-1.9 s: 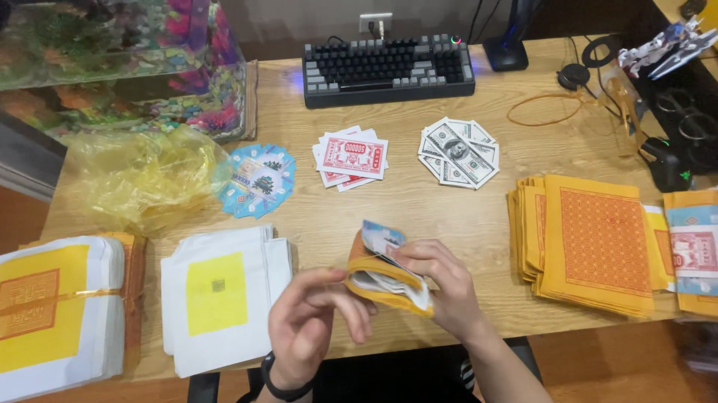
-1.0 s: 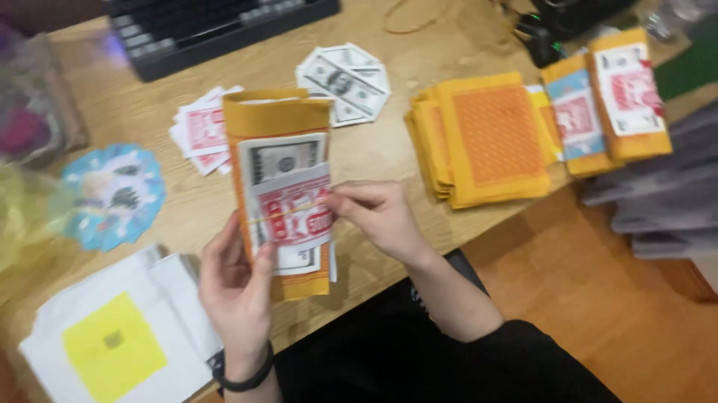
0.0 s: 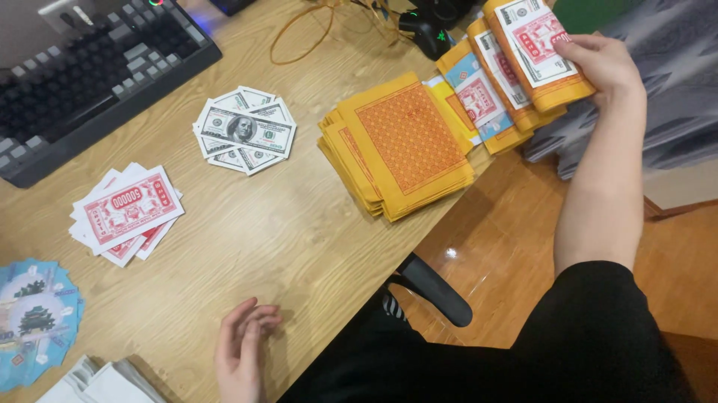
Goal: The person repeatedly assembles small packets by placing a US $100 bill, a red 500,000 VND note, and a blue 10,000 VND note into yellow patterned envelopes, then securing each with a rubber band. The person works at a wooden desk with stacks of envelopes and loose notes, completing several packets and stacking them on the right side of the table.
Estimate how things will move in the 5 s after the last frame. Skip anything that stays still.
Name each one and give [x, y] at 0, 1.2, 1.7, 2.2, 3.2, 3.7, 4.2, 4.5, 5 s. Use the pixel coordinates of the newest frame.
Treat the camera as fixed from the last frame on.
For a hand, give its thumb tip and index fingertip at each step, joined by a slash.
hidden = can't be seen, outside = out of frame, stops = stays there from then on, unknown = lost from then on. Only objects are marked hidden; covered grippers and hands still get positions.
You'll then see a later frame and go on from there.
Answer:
banded yellow packet with banknotes: [538, 47] [530, 60] hidden hidden hidden hidden hidden hidden hidden
orange patterned paper sheets: [406, 140] [406, 141] [355, 180] [308, 216] [245, 276] stops
white paper sheets with yellow square: outside outside outside outside outside outside outside outside [175, 332]
left hand: [254, 323]/[255, 302] [244, 346]/[254, 329] outside/[169, 383] outside outside outside outside outside [134, 389]/[133, 369]
right hand: [553, 44]/[557, 43] [425, 113]/[437, 98] unknown

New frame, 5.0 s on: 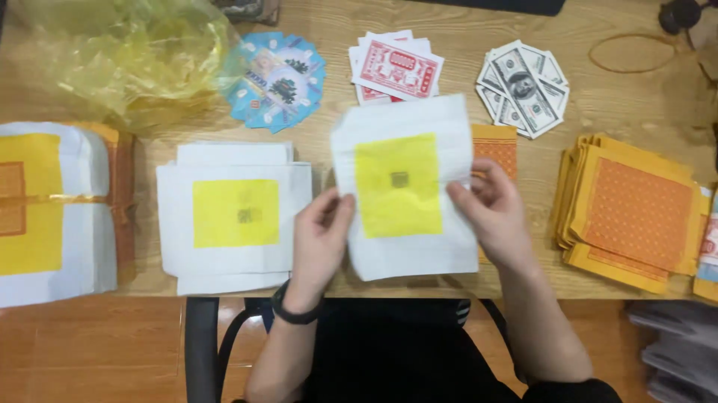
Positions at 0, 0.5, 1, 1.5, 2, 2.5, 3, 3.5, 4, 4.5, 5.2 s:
orange patterned paper sheets: [495, 148] [495, 148] [495, 148] [503, 190] [512, 194] [519, 191] [479, 187] [485, 207] [512, 240] [387, 175] [419, 183]
white paper sheets with yellow square: [402, 187] [478, 186] [472, 184] [466, 189] [469, 191] [466, 179] [444, 170] [440, 211] [484, 224] [394, 186] [413, 196]
left hand: [350, 197]/[352, 183] [444, 193]/[437, 168] [472, 224]/[482, 213] [468, 230]/[479, 211] [465, 229]/[477, 213] [427, 198]/[408, 149] [394, 178]/[396, 157] [367, 194]/[385, 173] [462, 212]/[445, 182] [359, 163]/[339, 140] [379, 175]/[374, 159]
right hand: [447, 187]/[454, 165] [514, 190]/[526, 175] [501, 167]/[507, 156] [464, 154]/[466, 124] [476, 155]/[471, 139] [507, 154]/[507, 156] [483, 169]/[486, 143] [498, 167]/[485, 158] [508, 123]/[471, 101] [497, 115]/[485, 100] [530, 86]/[523, 81]

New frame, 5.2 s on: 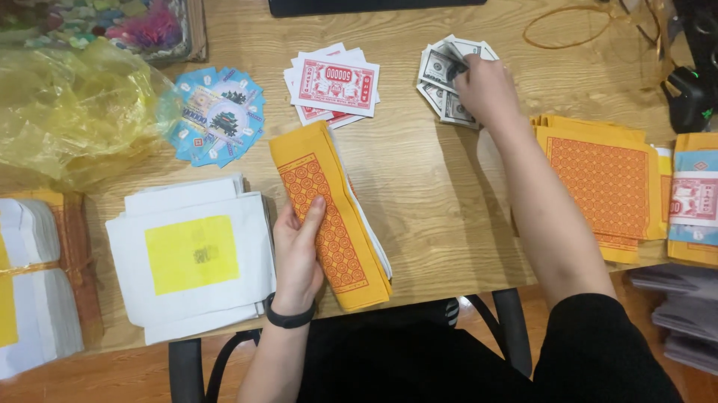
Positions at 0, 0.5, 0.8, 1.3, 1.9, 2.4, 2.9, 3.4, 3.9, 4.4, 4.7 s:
orange patterned paper sheets: [330, 215] [358, 220] [344, 226] [197, 275] [171, 262] [254, 220] [293, 226] [290, 226] [296, 177] [319, 187] [331, 189]
white paper sheets with yellow square: [363, 213] hidden hidden hidden hidden [265, 186] [312, 211] [321, 219] hidden hidden hidden
US $100 bill: [460, 75] [360, 220] [348, 229] [204, 279] [186, 270] [270, 239] [298, 243] [293, 236] [299, 187] [321, 196] [334, 198]
blue banknote: [215, 116] [215, 116] [215, 116] [195, 121] [199, 113] [272, 193] [305, 194] [304, 187] hidden hidden hidden
red 500,000 note: [335, 85] [335, 85] [335, 85] [335, 85] [335, 85] [335, 85] [329, 85] [330, 83] [364, 113] [404, 162] [380, 195]
left hand: [320, 200]/[316, 184] [356, 199]/[346, 175] [311, 196]/[318, 178] [181, 277]/[164, 250] [160, 271]/[148, 249] [249, 230]/[239, 202] [282, 235]/[272, 208] [276, 228]/[269, 201] [278, 185]/[272, 162] [307, 186]/[296, 156] [316, 189]/[315, 163]
right hand: [469, 81]/[462, 77] [382, 224]/[365, 226] [364, 237]/[347, 238] [202, 132]/[206, 125] [216, 103]/[219, 102] [291, 220]/[270, 219] [321, 100]/[316, 83] [338, 100]/[313, 68] [353, 146]/[349, 134] [374, 177]/[378, 138] [364, 206]/[369, 161]

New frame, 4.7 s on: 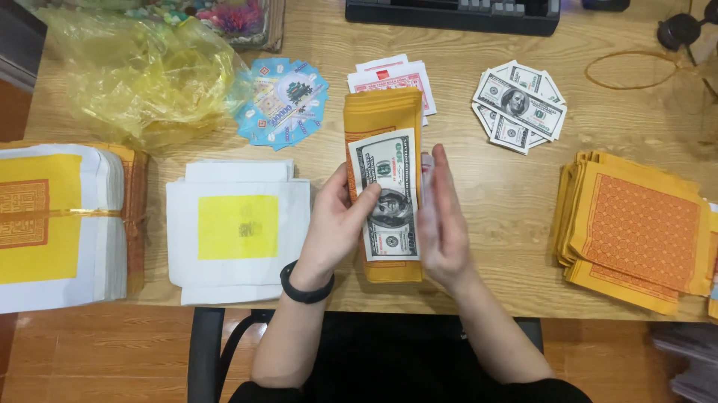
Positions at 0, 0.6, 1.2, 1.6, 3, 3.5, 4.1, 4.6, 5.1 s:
orange patterned paper sheets: [386, 186] [408, 194] [407, 198] [370, 195] [393, 192] [392, 191] [400, 184] [429, 181] [428, 182]
US $100 bill: [386, 196] [409, 210] [406, 213] [369, 209] [394, 201] [392, 199] [400, 191] [429, 189] [425, 192]
red 500,000 note: [427, 201] [418, 212] [414, 216] [389, 206] [397, 202] [393, 200] [402, 192] [425, 189] [421, 194]
thin yellow rubber band: hidden hidden hidden hidden hidden hidden [287, 116] [370, 164] hidden
left hand: [373, 184]/[375, 159] [397, 200]/[398, 173] [398, 204]/[397, 188] [337, 184]/[334, 166] [182, 92]/[181, 100] [178, 86]/[175, 99] [291, 120]/[289, 104] [381, 166]/[383, 144] [422, 187]/[423, 173]
right hand: [418, 207]/[437, 163] [456, 195]/[437, 174] [404, 195]/[411, 185] [368, 197]/[375, 186] [396, 187]/[393, 173] [396, 186]/[392, 171] [401, 176]/[405, 169] [431, 171]/[431, 166] [422, 180]/[429, 168]

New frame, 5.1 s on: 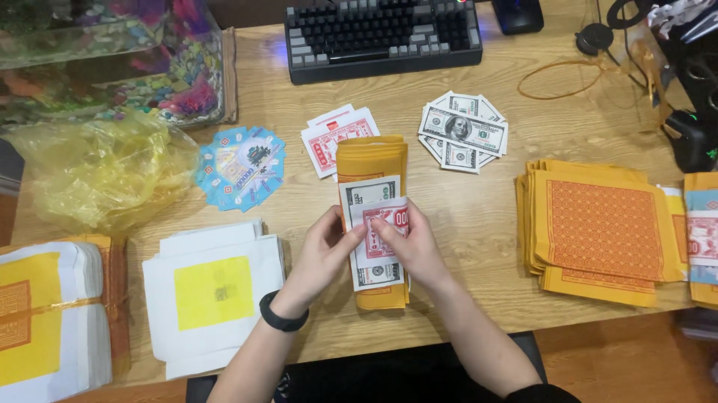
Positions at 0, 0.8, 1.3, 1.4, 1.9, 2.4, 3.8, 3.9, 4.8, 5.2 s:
orange patterned paper sheets: [375, 222] [372, 237] [346, 222] [343, 214] [361, 205] [315, 187] [398, 232] [429, 217] [389, 147] [461, 189]
US $100 bill: [374, 232] [370, 251] [349, 231] [345, 226] [363, 224] hidden hidden hidden [386, 162] [451, 200]
red 500,000 note: [384, 228] [381, 254] [359, 234] [356, 227] [367, 226] hidden [413, 201] [410, 197] [389, 170] [463, 202]
thin yellow rubber band: hidden hidden [424, 202] [419, 211] [399, 200] [373, 185] [288, 214] [301, 209] [384, 173] [451, 207]
left hand: [368, 228]/[369, 214] [366, 241]/[369, 229] [345, 231]/[349, 219] [343, 221]/[346, 208] [357, 223]/[350, 203] [353, 212]/[342, 209] [241, 228]/[312, 186] [283, 193]/[323, 164] [354, 189]/[332, 149] [428, 219]/[405, 175]
right hand: [369, 221]/[375, 208] [383, 245]/[377, 222] [421, 213]/[411, 181] [405, 216]/[404, 181] [369, 214]/[377, 176] [359, 201]/[357, 162] [419, 240]/[463, 234] [424, 240]/[483, 191] [410, 181]/[407, 167] [448, 215]/[449, 204]

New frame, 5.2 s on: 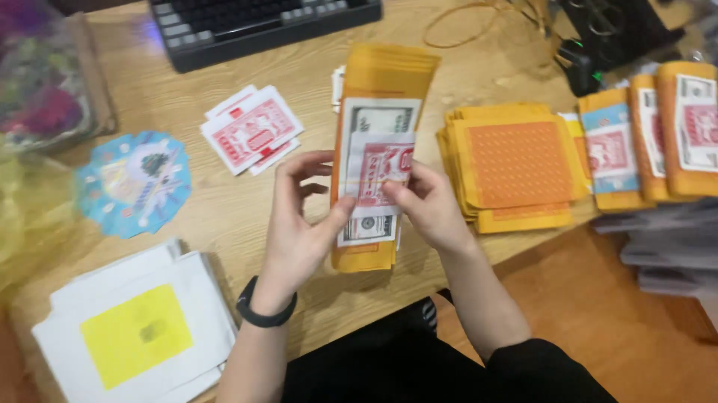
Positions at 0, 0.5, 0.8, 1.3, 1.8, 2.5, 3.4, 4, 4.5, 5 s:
orange patterned paper sheets: [378, 159] [482, 180] outside outside outside hidden hidden hidden hidden hidden
US $100 bill: [375, 171] [474, 192] outside hidden hidden hidden hidden hidden hidden hidden
red 500,000 note: [384, 172] [498, 191] outside outside outside hidden hidden hidden hidden hidden
orange patterned paper sheets: [516, 163] [516, 163] [516, 163] [516, 163] [523, 162] [457, 159] [344, 226] stops
stack of red 500,000 notes: [252, 130] [252, 130] [252, 130] [252, 130] [252, 130] [252, 130] [252, 130] [220, 116] [229, 132] [194, 150]
white paper sheets with yellow square: [137, 336] [137, 336] [137, 336] [137, 336] [137, 336] [137, 336] [137, 336] [137, 336] [144, 333] [229, 301]
left hand: [353, 197]/[320, 155] [379, 176]/[382, 152] [393, 204]/[408, 204] [414, 223]/[427, 227] [371, 243]/[386, 243] [334, 255]/[338, 230] [119, 290]/[114, 288] [111, 296]/[108, 292] [117, 300]/[111, 300] [162, 314]/[165, 303]
right hand: [375, 187]/[374, 175] [502, 226]/[501, 195] outside [680, 159]/[689, 148] [546, 212]/[529, 178] [501, 182]/[514, 204] [328, 184]/[319, 170] [239, 122]/[243, 121] [252, 142]/[254, 139] [351, 321]/[267, 266]

